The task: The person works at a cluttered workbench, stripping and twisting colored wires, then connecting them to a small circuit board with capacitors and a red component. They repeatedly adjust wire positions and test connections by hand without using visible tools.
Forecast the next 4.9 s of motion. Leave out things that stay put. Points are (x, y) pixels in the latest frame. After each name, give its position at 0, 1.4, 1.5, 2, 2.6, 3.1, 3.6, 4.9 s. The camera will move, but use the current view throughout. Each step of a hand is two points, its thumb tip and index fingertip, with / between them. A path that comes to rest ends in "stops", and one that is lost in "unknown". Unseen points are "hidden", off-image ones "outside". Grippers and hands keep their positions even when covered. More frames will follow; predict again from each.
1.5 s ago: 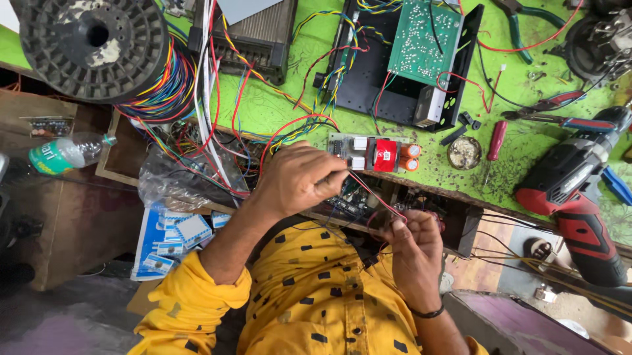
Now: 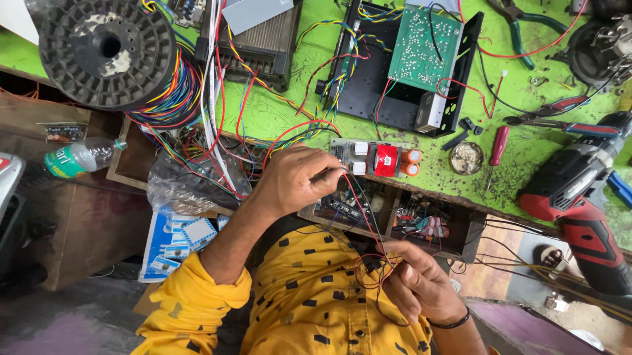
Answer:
thin red and black wire pair: (380, 245) (400, 233) (402, 235) (376, 269) (366, 265) (388, 255) (391, 245) (364, 228)
left hand: (339, 174)/(337, 167) (340, 180)/(337, 174) (341, 182)/(338, 175) (345, 185)/(338, 176) (338, 183)/(336, 173) (341, 201)/(335, 193) (345, 211)/(332, 208) (341, 203)/(335, 200)
right hand: (409, 268)/(383, 250) (412, 246)/(416, 240) (414, 243)/(419, 240) (408, 290)/(389, 291) (406, 296)/(393, 285) (458, 281)/(444, 271) (448, 264)/(472, 253) (371, 219)/(367, 227)

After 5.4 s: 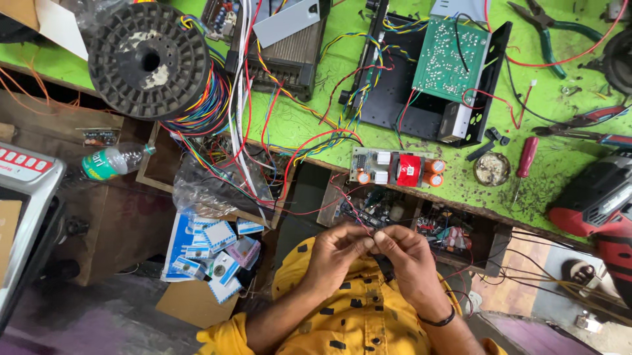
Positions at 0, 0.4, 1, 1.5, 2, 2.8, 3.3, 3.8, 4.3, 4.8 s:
thin red and black wire pair: (372, 238) (368, 235) (378, 227) (375, 243) (377, 246) (380, 252) (382, 250) (379, 247) (380, 239) (414, 244)
left hand: (369, 241)/(372, 234) (367, 241)/(360, 238) (350, 225)/(346, 225) (370, 242)/(366, 241) (374, 246)/(370, 245) (382, 256)/(372, 252) (380, 249)/(377, 249) (376, 250)/(366, 248) (367, 225)/(361, 225) (381, 232)/(376, 192)
right hand: (380, 237)/(372, 242) (380, 239)/(378, 234) (438, 232)/(421, 229) (380, 246)/(383, 243) (385, 236)/(379, 252) (385, 250)/(381, 256) (389, 256)/(392, 255) (393, 238)/(386, 242) (389, 262)/(420, 228) (434, 217)/(431, 234)

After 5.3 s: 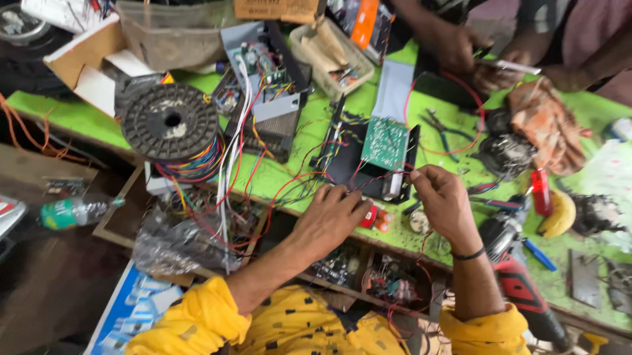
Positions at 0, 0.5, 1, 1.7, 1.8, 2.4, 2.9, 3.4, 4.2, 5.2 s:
small circuit board with red component and capacitors: (359, 212) (361, 200) (361, 185) (357, 189) (357, 190) (357, 188) (359, 187) (366, 184) stops
thin red and black wire pair: (410, 174) (408, 178) (395, 173) (397, 174) (397, 173) (404, 163) (400, 161) (407, 164) (400, 173) (403, 165)
left hand: (351, 218)/(367, 201) (350, 206)/(366, 188) (351, 199)/(360, 181) (342, 211)/(356, 194) (344, 210)/(356, 194) (353, 208)/(366, 181) (363, 203)/(374, 183) (359, 192)/(377, 174) (357, 199)/(366, 173) (357, 205)/(367, 181)
right hand: (414, 174)/(410, 182) (408, 184)/(411, 183) (395, 178)/(397, 176) (395, 182)/(401, 180) (395, 180)/(401, 179) (403, 167)/(409, 171) (399, 163)/(406, 167) (407, 167)/(412, 170) (400, 178)/(403, 172) (401, 164)/(410, 170)

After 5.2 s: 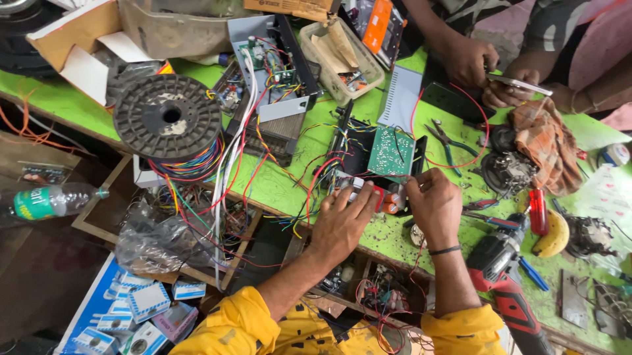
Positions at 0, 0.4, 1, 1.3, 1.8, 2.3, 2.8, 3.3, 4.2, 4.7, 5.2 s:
thin red and black wire pair: (411, 179) (415, 175) (414, 183) (411, 187) (422, 205) (360, 272) (344, 268) (346, 269) (348, 274) (343, 319) (338, 300)
wire cutters with red and blue handles: (484, 212) (484, 212) (484, 212) (484, 212) (484, 212) (484, 212) (484, 212) (484, 212) (484, 212) (484, 212) (522, 201)
left hand: (360, 217)/(373, 193) (362, 216)/(375, 191) (361, 209)/(377, 188) (361, 210)/(376, 190) (361, 215)/(375, 200) (353, 251)/(355, 237) (345, 269)/(335, 269) (348, 263)/(347, 260) (339, 249)/(340, 247) (330, 293)/(331, 292) (332, 292)/(334, 288)
right hand: (410, 178)/(418, 185) (414, 174)/(424, 181) (414, 190)/(415, 187) (412, 193)/(413, 191) (420, 206)/(425, 205) (363, 280)/(364, 280) (353, 275)/(357, 272) (357, 271)/(354, 264) (352, 292)/(350, 304) (460, 240)/(477, 245) (546, 215)/(534, 231)

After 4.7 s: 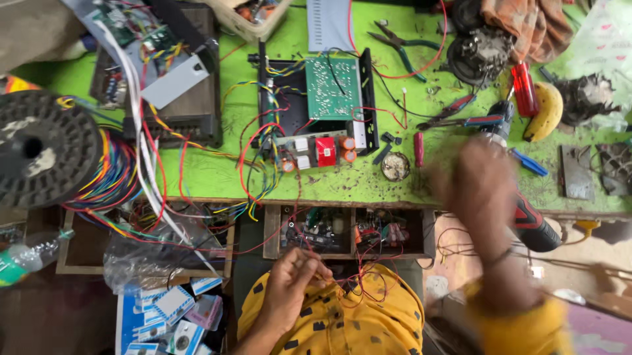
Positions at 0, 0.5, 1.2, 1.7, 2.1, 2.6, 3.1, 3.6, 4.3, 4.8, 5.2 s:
small circuit board with red component and capacitors: (316, 151) (316, 151) (316, 151) (316, 151) (316, 151) (316, 151) (316, 151) (316, 151) (316, 151) (319, 155) (329, 170)
thin red and black wire pair: (335, 280) (331, 262) (317, 262) (313, 258) (306, 256) (306, 256) (306, 256) (312, 260) (352, 269) stops
wire cutters with red and blue handles: (457, 115) (491, 94) (366, 273) (336, 266) (324, 267) (327, 269) (322, 274) (329, 272) (351, 241) hidden hidden
left hand: (312, 261)/(314, 260) (311, 263)/(312, 257) (304, 278)/(318, 243) (290, 279)/(309, 246) (271, 279)/(296, 247) (274, 278)/(298, 247) (275, 276)/(302, 246) (278, 286)/(307, 250) (212, 280)/(200, 271) (315, 218)/(299, 195) (303, 216)/(296, 180)
right hand: (432, 163)/(453, 162) (523, 101)/(513, 125) (380, 301)/(359, 260) (356, 289)/(328, 253) (342, 297)/(314, 264) (340, 294)/(313, 265) (326, 298)/(298, 272) (322, 294)/(324, 287) (338, 241)/(345, 221) (319, 181)/(317, 144) (325, 205)/(318, 155)

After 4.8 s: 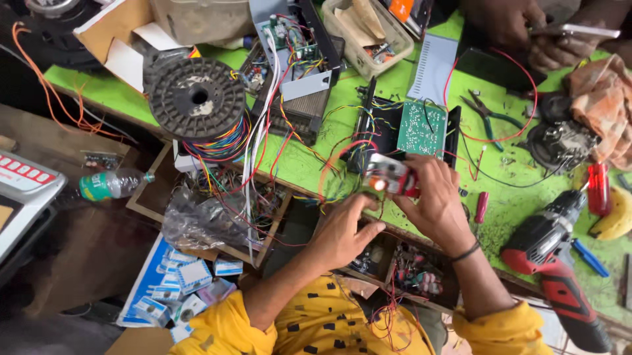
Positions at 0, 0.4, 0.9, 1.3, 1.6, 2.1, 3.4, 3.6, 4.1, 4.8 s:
small circuit board with red component and capacitors: (397, 177) (406, 190) (386, 195) (386, 227) (388, 241) (377, 218) (386, 199) (396, 198) (388, 191) (394, 186)
thick red and black wire lead: (333, 161) (333, 161) (333, 161) (317, 185) (317, 183) (277, 221) (397, 61) (385, 51) (362, 82) (362, 82)
left hand: (383, 226)/(372, 202) (388, 211)/(386, 183) (344, 184)/(350, 179) (365, 188)/(381, 178) (369, 185)/(376, 182) (367, 125)/(377, 110) (483, 84)/(449, 86) (463, 75)/(419, 69) (377, 198)/(364, 161) (381, 174)/(382, 160)
right hand: (395, 196)/(408, 163) (398, 216)/(404, 173) (385, 217)/(400, 179) (391, 242)/(394, 207) (393, 255)/(386, 218) (381, 240)/(385, 199) (385, 217)/(388, 183) (395, 217)/(401, 183) (388, 211)/(398, 173) (392, 208)/(401, 165)

